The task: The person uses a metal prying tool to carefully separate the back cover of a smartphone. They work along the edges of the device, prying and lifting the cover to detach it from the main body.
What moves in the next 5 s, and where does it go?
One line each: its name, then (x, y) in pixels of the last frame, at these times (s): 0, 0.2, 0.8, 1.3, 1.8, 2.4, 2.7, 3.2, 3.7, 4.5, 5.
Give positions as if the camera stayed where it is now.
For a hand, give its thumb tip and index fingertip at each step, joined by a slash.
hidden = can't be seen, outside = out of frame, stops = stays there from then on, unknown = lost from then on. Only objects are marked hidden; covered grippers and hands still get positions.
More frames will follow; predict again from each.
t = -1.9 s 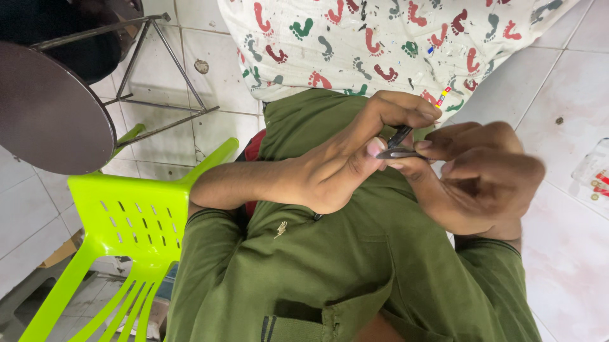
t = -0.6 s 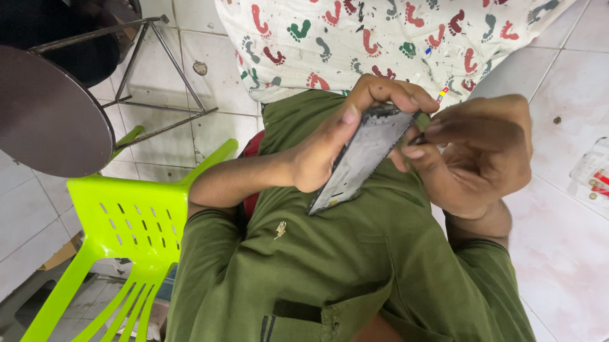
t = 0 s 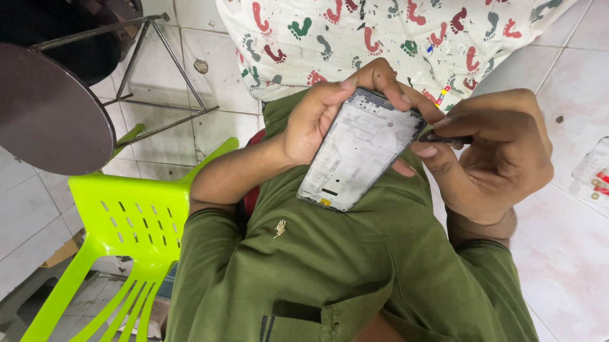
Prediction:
smartphone body with exposed grey plate: (360, 150) (360, 150) (361, 146) (360, 149) (356, 153) (354, 160) (359, 162) (351, 163) (350, 163) (350, 162) (365, 131)
metal scalpel-like prying tool: (447, 139) (447, 139) (433, 175) (423, 200) (444, 173) (471, 175) (460, 191) (453, 182) (444, 191) (446, 184) (402, 233)
left hand: (346, 77)/(394, 114) (334, 53)/(392, 109) (338, 78)/(394, 100) (350, 77)/(390, 102) (352, 85)/(409, 101) (349, 129)/(370, 119) (361, 144)/(369, 120) (359, 136)/(365, 112) (368, 112)/(410, 111) (365, 119)/(393, 111) (344, 65)/(384, 74)
right hand: (420, 140)/(455, 124) (423, 141)/(456, 128) (454, 143)/(470, 140) (408, 188)/(419, 181) (399, 146)/(408, 124) (411, 136)/(422, 120) (389, 135)/(409, 124) (373, 127)/(396, 120) (371, 138)/(386, 131) (371, 126)/(384, 117) (365, 178)/(373, 165)

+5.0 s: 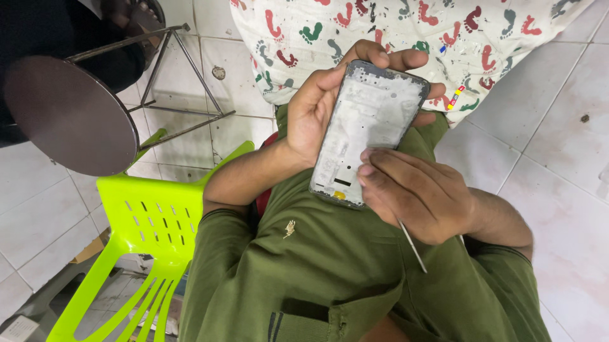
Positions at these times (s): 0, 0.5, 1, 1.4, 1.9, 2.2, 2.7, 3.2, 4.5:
smartphone body with exposed grey plate: (366, 128) (372, 131) (366, 139) (366, 140) (362, 146) (359, 146) (363, 142) (367, 109) (382, 88)
metal scalpel-like prying tool: (403, 230) (401, 193) hidden hidden hidden hidden hidden hidden (436, 65)
left hand: (344, 65)/(383, 72) (358, 81)/(392, 88) (364, 78)/(393, 88) (365, 82)/(396, 86) (362, 90)/(391, 92) (358, 87)/(386, 93) (362, 84)/(391, 83) (350, 59)/(381, 56) (372, 17)/(398, 16)
right hand: (367, 175)/(374, 162) (406, 175)/(384, 150) (392, 117)/(386, 101) (396, 116)/(383, 95) (391, 140)/(378, 117) (375, 157)/(360, 132) (393, 129)/(378, 105) (363, 155)/(347, 130) (406, 52)/(393, 31)

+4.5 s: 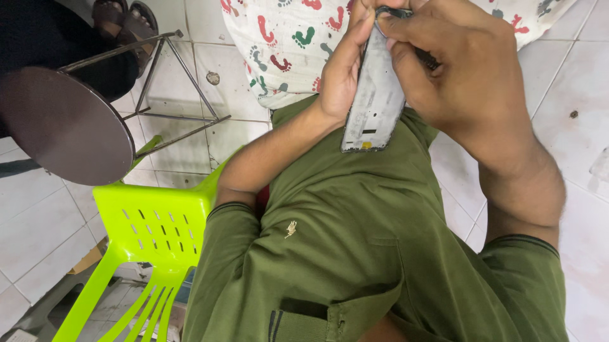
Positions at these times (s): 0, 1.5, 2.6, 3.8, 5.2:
smartphone body with exposed grey plate: (377, 85) (411, 95) (383, 108) (383, 18) (365, 1)
metal scalpel-like prying tool: (428, 61) (539, 211) (508, 127) (431, 143) (471, 89)
left hand: (365, 15)/(390, 13) outside (359, 35)/(413, 39) outside outside
right hand: (398, 48)/(384, 28) (513, 208)/(493, 167) (409, 82)/(445, 73) (339, 103)/(341, 100) (385, 79)/(394, 65)

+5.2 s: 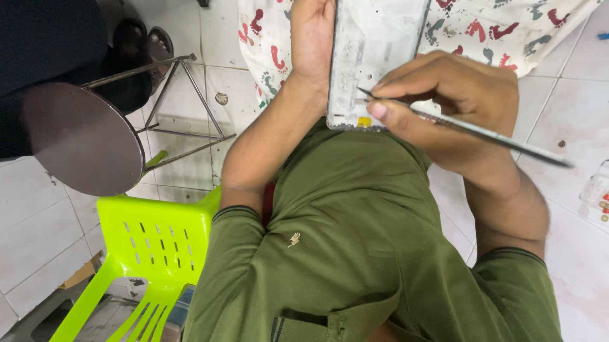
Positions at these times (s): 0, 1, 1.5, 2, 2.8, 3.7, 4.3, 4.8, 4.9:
smartphone body with exposed grey plate: (374, 48) (391, 57) (402, 105) (414, 102) (395, 95) (377, 67) (375, 56) (398, 25) (396, 30)
metal scalpel-like prying tool: (463, 126) (509, 174) (571, 152) (544, 167) (516, 132) (432, 129) (420, 129) (465, 103) (431, 131)
left hand: outside outside (379, 25)/(478, 93) (378, 139)/(456, 64) (360, 142)/(434, 40) (372, 89)/outside (370, 75)/outside (383, 70)/outside (385, 68)/outside
right hand: (391, 114)/(399, 103) (447, 151)/(453, 136) (497, 152)/(457, 143) (473, 119)/(483, 101) (448, 74)/(458, 80) (384, 92)/(389, 87) (380, 96)/(381, 93) (396, 88)/(398, 88) (385, 96)/(385, 94)

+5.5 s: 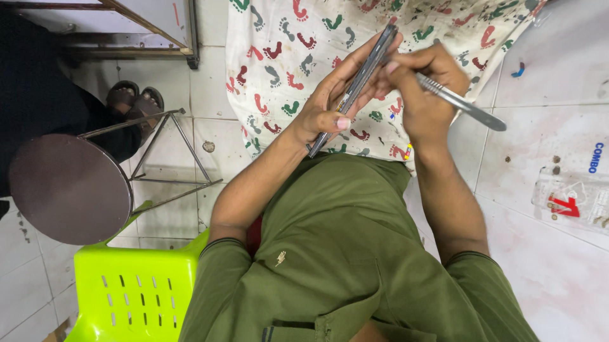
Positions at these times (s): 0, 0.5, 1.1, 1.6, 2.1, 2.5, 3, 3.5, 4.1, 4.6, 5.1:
smartphone body with exposed grey plate: (356, 87) (348, 83) (335, 71) (342, 79) (327, 80) (333, 104) (347, 115) (354, 102) (313, 90) (311, 97) (297, 100)
metal scalpel-like prying tool: (447, 95) (420, 112) (379, 131) (445, 66) (402, 124) (484, 164) (470, 184) (412, 174) (399, 190) (410, 203) (397, 187)
left hand: (342, 123)/(377, 39) (342, 116)/(366, 38) (327, 104)/(348, 22) (331, 115)/(361, 36) (314, 124)/(347, 34) (311, 97)/(393, 35) (307, 138)/(399, 44) (344, 173)/(362, 39) (326, 154)/(313, 23) (325, 157)/(292, 38) (318, 166)/(269, 62)
right hand: (395, 66)/(399, 67) (370, 89)/(370, 88) (332, 132)/(331, 131) (392, 37)/(395, 41) (342, 122)/(344, 117) (466, 134)/(456, 120) (449, 143)/(425, 141) (362, 133)/(377, 122) (352, 167)/(364, 151) (374, 188)/(366, 144) (351, 172)/(354, 164)

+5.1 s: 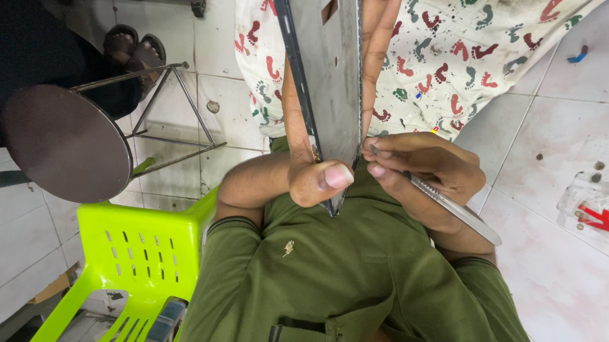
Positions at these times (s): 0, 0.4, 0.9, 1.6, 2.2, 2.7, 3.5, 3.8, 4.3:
smartphone body with exposed grey plate: (328, 85) (316, 96) (276, 102) (301, 90) (289, 91) (307, 88) (308, 88) (322, 90) (359, 85)
metal scalpel-like prying tool: (436, 195) (434, 190) (433, 184) (433, 185) (428, 185) (422, 185) (421, 179) (419, 177) (427, 177)
left hand: (346, 169)/(295, 29) (315, 139)/(264, 58) (281, 105)/(245, 78) (272, 115)/(235, 92) (274, 137)/(231, 93) (334, 153)/(293, 16) (340, 159)/(292, 16) (349, 161)/(301, 25) (368, 171)/(336, 22)
right hand: (381, 169)/(386, 161) (377, 165)/(392, 156) (378, 152)/(392, 150) (376, 150)/(390, 150) (370, 148)/(386, 149) (367, 147)/(381, 149) (366, 138)/(377, 142) (365, 134)/(378, 136) (377, 125)/(392, 130)

